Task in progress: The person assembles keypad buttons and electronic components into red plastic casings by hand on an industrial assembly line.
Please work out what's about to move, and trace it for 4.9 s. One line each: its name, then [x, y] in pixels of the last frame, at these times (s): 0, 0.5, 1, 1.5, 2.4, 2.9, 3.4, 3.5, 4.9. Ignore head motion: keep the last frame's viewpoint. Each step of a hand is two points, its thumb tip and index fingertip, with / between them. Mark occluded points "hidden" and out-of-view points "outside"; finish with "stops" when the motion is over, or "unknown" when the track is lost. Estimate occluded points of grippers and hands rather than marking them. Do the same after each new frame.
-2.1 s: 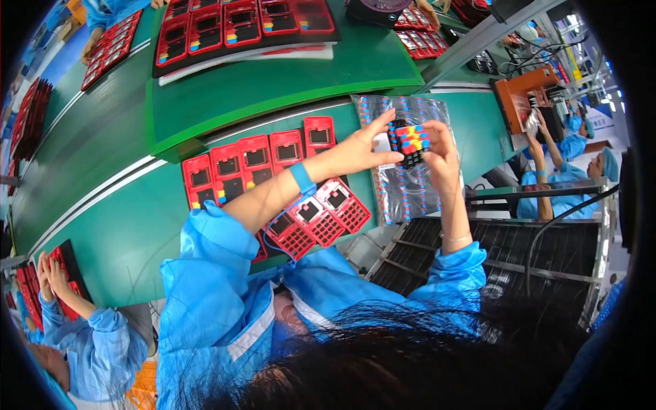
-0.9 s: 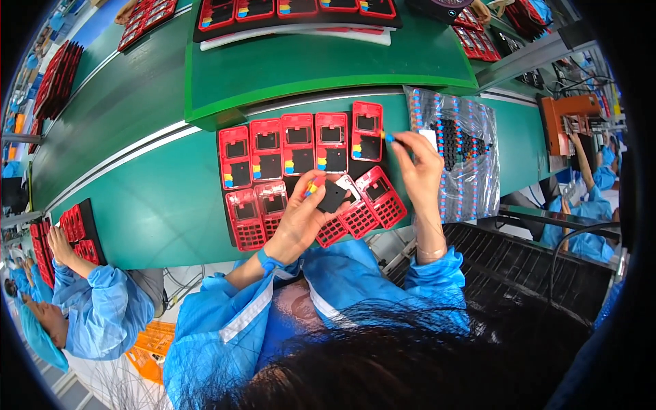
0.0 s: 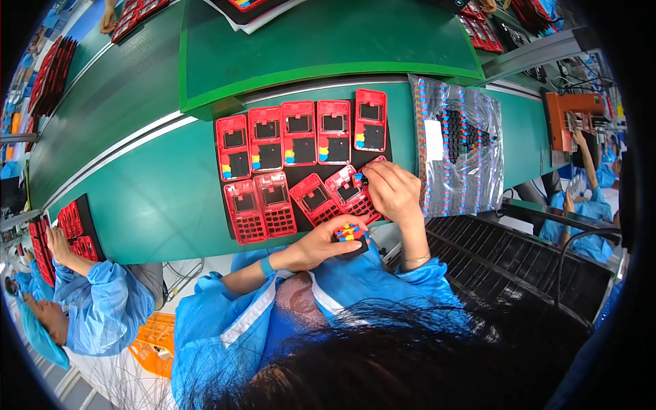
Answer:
stack of black keypads with colored buttons: [351, 237] [335, 237] [339, 243] [338, 244] [337, 241] [326, 229] [309, 233] [310, 233] [294, 233]
black keypad with colored buttons: [361, 178] [394, 180] [388, 203] [389, 205] [378, 202] stops
black keypad with colored buttons: hidden hidden hidden hidden hidden [344, 230] [343, 215] [343, 214] hidden
red plastic phone casing: [377, 167] [385, 184] stops
left hand: [359, 245]/[366, 228] [342, 245]/[348, 225] [346, 252]/[353, 234] [346, 254]/[354, 236] [328, 233]/[345, 219] [325, 227]/[329, 207] [307, 234]/[308, 214] [308, 235]/[308, 214] [292, 230]/[289, 214]
right hand: [371, 182]/[367, 171] [401, 188]/[403, 181] [397, 220]/[393, 209] [385, 208]/[387, 197] [367, 214]/[373, 197] [348, 232]/[356, 221] [348, 210]/[348, 196] [351, 212]/[352, 198] [324, 232]/[329, 220]

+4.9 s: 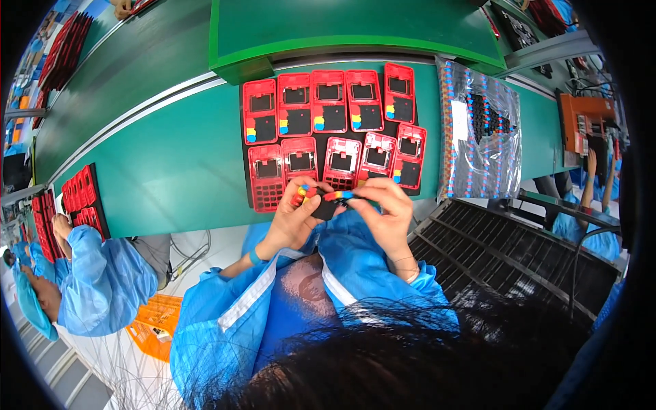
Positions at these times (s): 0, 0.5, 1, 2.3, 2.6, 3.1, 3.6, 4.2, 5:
stack of black keypads with colored buttons: [318, 204] [322, 224] [327, 222] [264, 208] [264, 208] [265, 206] [262, 204] [268, 205] [243, 204]
left hand: [315, 200]/[313, 184] [325, 226]/[329, 206] [329, 224]/[334, 204] [251, 207]/[253, 189] unknown
right hand: [350, 203]/[356, 191] [344, 212]/[339, 198] [346, 206]/[343, 192] [312, 192]/[306, 179] [317, 193]/[306, 177] [315, 203]/[303, 190] [280, 212]/[273, 192] [274, 209]/[266, 194] [283, 219]/[272, 205]

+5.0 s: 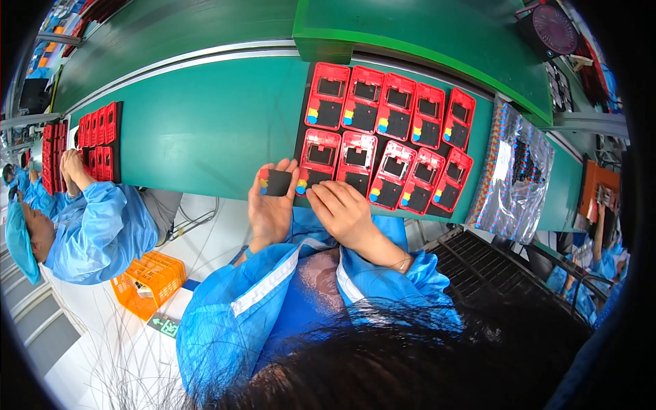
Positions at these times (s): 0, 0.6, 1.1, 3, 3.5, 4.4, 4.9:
stack of black keypads with colored buttons: [275, 182] [277, 183] [300, 177] [476, 135] stops
left hand: [254, 178]/[271, 162] [257, 179]/[275, 166] [272, 171]/[294, 149] [345, 213]/[359, 184] [351, 209]/[361, 181] [377, 216]/[390, 198] [426, 158]/[435, 132]
right hand: [319, 208]/[313, 192] [323, 207]/[317, 186] [339, 189]/[343, 153] [370, 209]/[377, 190] [392, 208]/[405, 190] [429, 201]/[440, 183] [448, 140]/[453, 131]

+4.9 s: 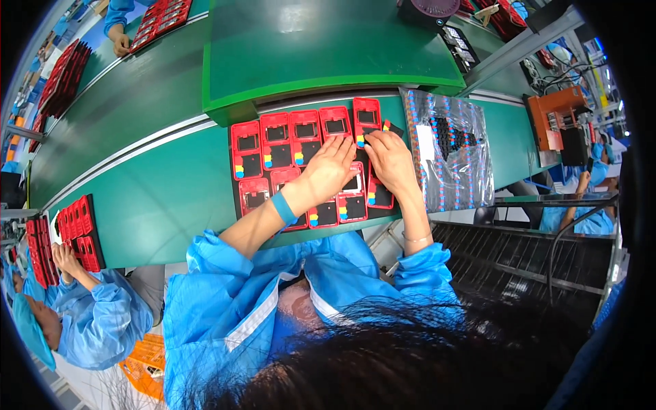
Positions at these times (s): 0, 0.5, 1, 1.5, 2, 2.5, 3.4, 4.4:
left hand: [354, 170]/[353, 144] [351, 174]/[352, 150] [347, 173]/[346, 143] [333, 173]/[331, 148] [286, 166]/[287, 151] [284, 175]/[280, 152] [255, 188]/[246, 164] [258, 239]/[257, 227]
right hand: [366, 146]/[369, 136] [367, 136]/[370, 132] [368, 134]/[366, 128] [350, 152]/[350, 150] [313, 160]/[306, 152] [309, 160]/[302, 149] [268, 165]/[265, 159] [275, 233]/[262, 222]

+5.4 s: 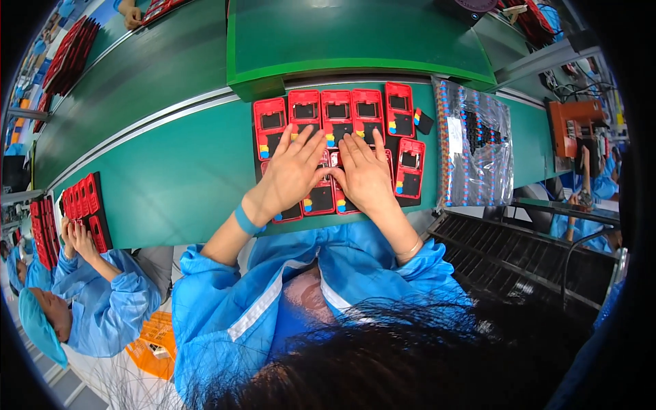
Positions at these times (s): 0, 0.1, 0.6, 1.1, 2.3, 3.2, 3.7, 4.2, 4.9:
left hand: [327, 172]/[324, 139] [332, 164]/[331, 134] [338, 158]/[339, 130] [339, 152]/[341, 130] [392, 150]/[396, 121] [375, 213]/[385, 180] [370, 212]/[383, 186] [363, 222]/[374, 197] [314, 227]/[325, 211]
right hand: [334, 168]/[344, 143] [336, 164]/[344, 142] [344, 153]/[348, 135] [348, 156]/[348, 135] [406, 126]/[406, 115] [412, 185]/[414, 172] [401, 179]/[403, 176] [380, 203]/[383, 196] [341, 213]/[338, 202]

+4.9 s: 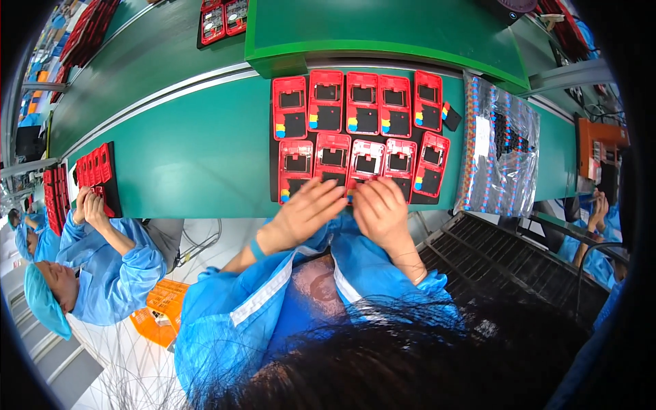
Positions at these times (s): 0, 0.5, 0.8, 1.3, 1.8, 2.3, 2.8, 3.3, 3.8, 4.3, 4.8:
black keypad with colored buttons: [428, 181] [428, 181] [428, 181] [428, 181] [428, 181] [428, 181] [428, 181] [428, 181] [428, 181] [468, 179] [450, 36]
black keypad with colored buttons: [396, 193] [396, 193] [396, 193] [396, 193] [396, 193] [396, 193] [396, 193] [396, 193] [396, 193] [423, 189] [416, 32]
black keypad with colored buttons: [368, 191] [368, 191] [368, 191] [368, 191] [368, 191] [368, 191] [368, 191] [368, 191] [368, 191] [373, 189] [374, 32]
black keypad with colored buttons: [330, 191] [330, 191] [330, 191] [330, 191] [330, 191] [330, 191] [330, 191] [330, 191] [330, 191] [320, 179] [331, 23]
black keypad with colored buttons: [293, 189] [293, 189] [293, 189] [293, 189] [293, 189] [293, 189] [293, 189] [293, 189] [293, 189] [265, 185] [288, 25]
red plastic phone casing: [432, 165] [432, 165] [432, 165] [432, 165] [432, 165] [432, 165] [432, 165] [432, 165] [432, 165] [473, 152] [447, 20]
red plastic phone casing: [399, 167] [399, 167] [399, 167] [399, 167] [399, 167] [399, 167] [399, 167] [399, 167] [399, 167] [427, 156] [413, 19]
red plastic phone casing: [366, 167] [366, 167] [366, 167] [366, 167] [366, 167] [366, 167] [366, 167] [366, 167] [366, 167] [374, 156] [373, 17]
black tray of red phone casings: [360, 137] [360, 137] [360, 137] [360, 137] [360, 137] [360, 137] [360, 137] [360, 135] [351, 156] [359, 99] outside
left hand: [326, 214]/[339, 198] [290, 212]/[305, 196] [291, 213]/[303, 196] [294, 215]/[306, 195] [298, 214]/[305, 187] [295, 156]/[291, 120] [303, 158]/[298, 124] [300, 171]/[271, 137] [276, 174]/[250, 135] [250, 123]/[217, 72] outside
right hand: [356, 202]/[355, 191] [323, 205]/[319, 190] [309, 203]/[305, 184] [310, 198]/[309, 185] [310, 158]/[310, 129] [307, 142]/[315, 117] [314, 158]/[319, 122] [436, 163]/[449, 148] [433, 163]/[436, 150] [480, 116]/[480, 97] outside/[443, 6]

